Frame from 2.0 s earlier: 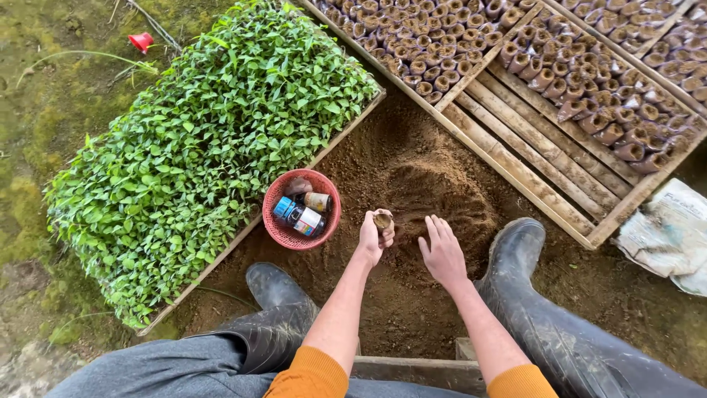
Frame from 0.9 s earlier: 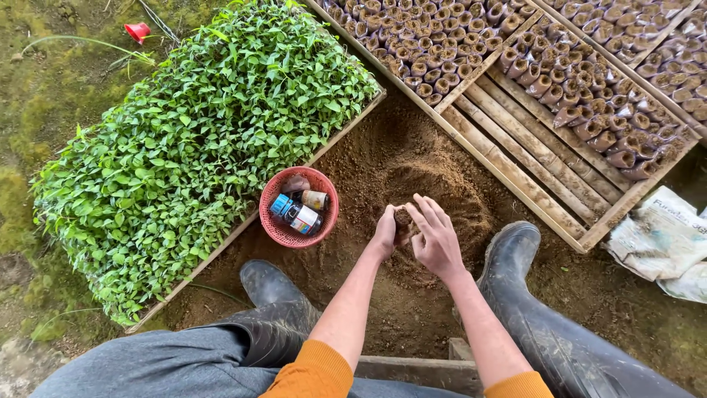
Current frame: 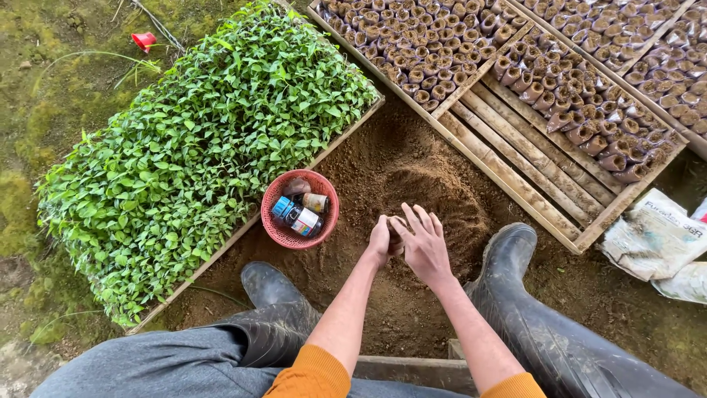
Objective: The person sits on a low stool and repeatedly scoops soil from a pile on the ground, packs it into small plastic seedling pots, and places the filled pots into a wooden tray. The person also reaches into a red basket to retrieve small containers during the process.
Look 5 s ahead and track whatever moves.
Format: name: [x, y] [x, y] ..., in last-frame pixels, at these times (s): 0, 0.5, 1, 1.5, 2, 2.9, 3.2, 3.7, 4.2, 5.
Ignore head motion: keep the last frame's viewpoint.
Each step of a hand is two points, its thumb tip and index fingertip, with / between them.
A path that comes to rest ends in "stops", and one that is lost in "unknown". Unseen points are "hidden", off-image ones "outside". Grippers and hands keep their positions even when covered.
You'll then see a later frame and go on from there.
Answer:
small plastic seedling bag: [394, 231] [396, 226] [376, 220] [367, 213] [386, 213] [399, 218] [400, 219] [401, 222] [397, 222] [487, 191]
left hand: [391, 218]/[405, 227] [390, 211]/[403, 218] [374, 207]/[377, 222] [364, 202]/[368, 214] [382, 201]/[386, 215] [397, 205]/[411, 209] [399, 205]/[407, 213] [396, 208]/[408, 215] [392, 206]/[408, 216] [434, 236]/[417, 211]
right hand: [411, 235]/[391, 220] [412, 233]/[394, 218] [413, 261]/[432, 243] [390, 234]/[394, 215] [399, 206]/[396, 202] [396, 232]/[396, 208] [397, 233]/[404, 205] [398, 232]/[398, 216] [400, 236]/[394, 212] [487, 205]/[485, 196]

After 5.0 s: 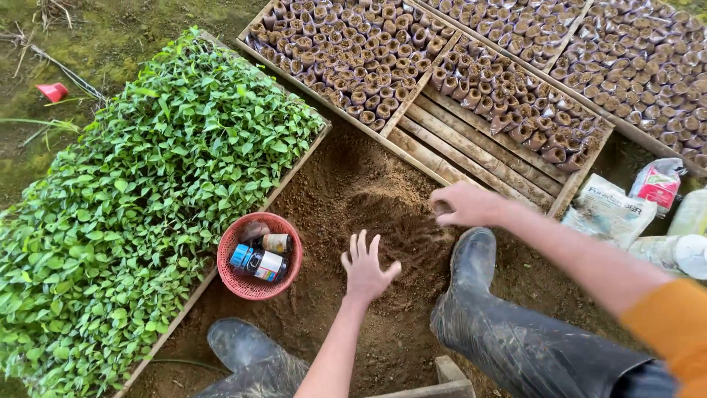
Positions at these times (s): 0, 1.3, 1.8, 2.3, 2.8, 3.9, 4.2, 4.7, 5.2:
small plastic seedling bag: [441, 209] [480, 119] stops
left hand: [399, 262]/[378, 237] [402, 287]/[372, 245] [400, 294]/[380, 226] [404, 283]/[374, 237] [393, 286]/[369, 246] [367, 335]/[354, 297] [364, 332]/[355, 296] [366, 317]/[355, 292] [365, 318]/[356, 295]
right hand: [443, 223]/[440, 214] [476, 117]/[486, 101] [477, 113]/[492, 109] [480, 116]/[495, 106] [419, 229]/[415, 217] [343, 258]/[341, 252] [328, 269]/[325, 261] [222, 286]/[226, 257] [225, 280]/[218, 254]

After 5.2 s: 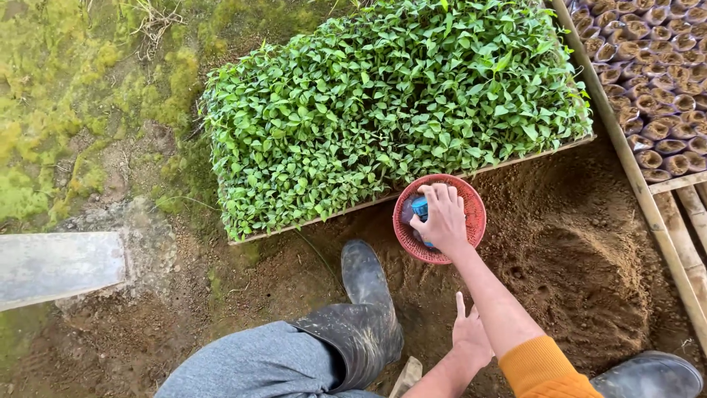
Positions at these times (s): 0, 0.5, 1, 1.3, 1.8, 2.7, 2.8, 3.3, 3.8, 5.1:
small plastic seedling bag: hidden hidden hidden [403, 224] [503, 231] [610, 309] [608, 310] [613, 302] [612, 298] [571, 301]
left hand: [500, 340]/[500, 311] [499, 352]/[496, 314] [502, 354]/[496, 313] [503, 354]/[498, 311] [524, 319]/[515, 313] [607, 309]/[601, 307] [604, 309]/[601, 309] [594, 283]/[595, 291] [578, 270]/[588, 283] [578, 298]/[578, 278]
right hand: [413, 217]/[423, 191] [412, 231]/[414, 222] [408, 224]/[406, 220] [405, 219]/[404, 214] [516, 234]/[516, 228] [618, 320]/[622, 312] [614, 325]/[632, 304] [624, 310]/[621, 308] [621, 309]/[623, 305] [557, 316]/[561, 300]

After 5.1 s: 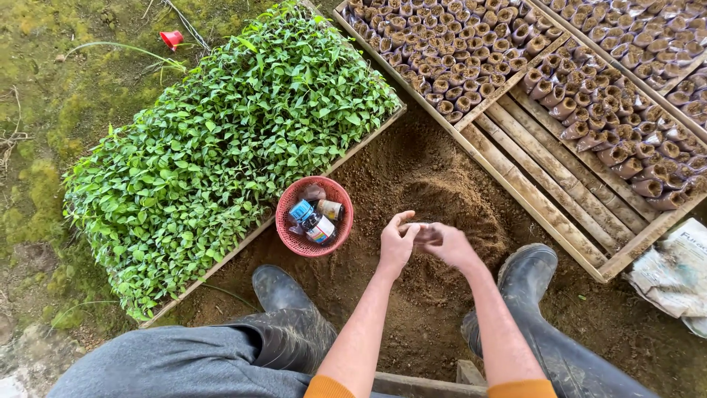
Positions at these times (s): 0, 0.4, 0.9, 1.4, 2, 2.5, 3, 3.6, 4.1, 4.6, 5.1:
small plastic seedling bag: [421, 232] [423, 233] [425, 234] [407, 230] [396, 232] [420, 241] [414, 223] [400, 233] [419, 230] [398, 222] [404, 226]
left hand: [418, 226]/[415, 212] [438, 266]/[422, 256] [442, 265]/[431, 253] [418, 258]/[409, 249] [399, 250]/[401, 250] [421, 261]/[420, 257] [414, 244]/[416, 246] [399, 254]/[402, 256] [420, 253]/[421, 249] [400, 240]/[402, 243] [404, 249]/[405, 245]
right hand: [420, 249]/[420, 235] [442, 224]/[454, 204] [432, 234]/[431, 220] [423, 259]/[448, 244] [401, 251]/[407, 228] [430, 230]/[431, 225] [420, 266]/[447, 258] [421, 237]/[412, 231] [444, 234]/[447, 218] [411, 240]/[427, 232] [422, 240]/[417, 230]

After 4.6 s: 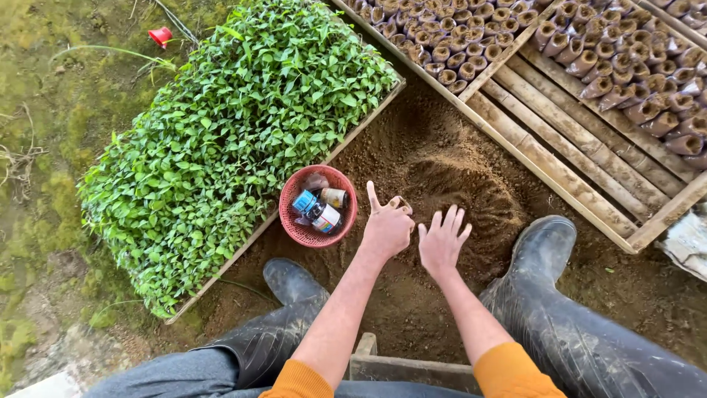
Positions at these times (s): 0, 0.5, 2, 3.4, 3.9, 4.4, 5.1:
small plastic seedling bag: [403, 209] [411, 212] [419, 220] [420, 216] [437, 229] [428, 212] [394, 212]
left hand: [407, 228]/[410, 231] [412, 236]/[414, 231] [425, 246]/[421, 238] [423, 238]/[425, 234] [434, 249]/[440, 243] [416, 201]/[437, 208] [391, 197]/[403, 204]
right hand: [421, 225]/[438, 215] [434, 223]/[427, 214] [449, 217]/[442, 217] [439, 215]/[438, 207] [442, 238]/[438, 226] [433, 225]/[430, 221] [430, 225]/[419, 215]

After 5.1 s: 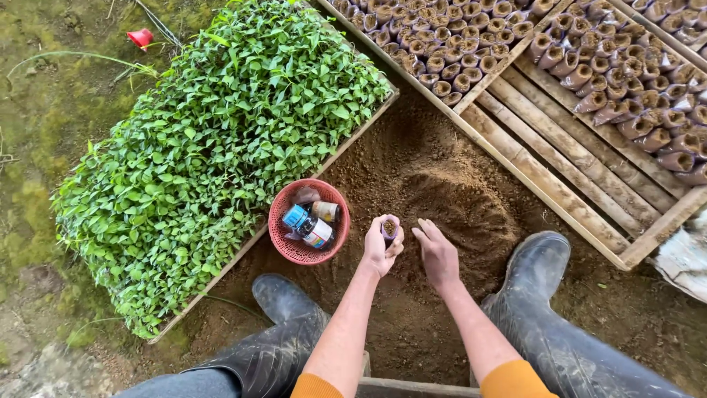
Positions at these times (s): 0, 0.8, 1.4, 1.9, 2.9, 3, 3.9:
small plastic seedling bag: [389, 229] [437, 239] [439, 252] [417, 244] [430, 237] [431, 240] [423, 252]
left hand: [386, 213]/[398, 221] [442, 222]/[453, 235] [451, 237]/[446, 253] [427, 224]/[433, 236] [434, 219]/[438, 235] [437, 220]/[441, 237] [431, 240]/[419, 258]
right hand: [426, 241]/[414, 230] [465, 247]/[444, 234] [450, 261]/[449, 255] [461, 234]/[455, 217] [444, 239]/[435, 226] [453, 247]/[439, 236] [437, 265]/[436, 258]

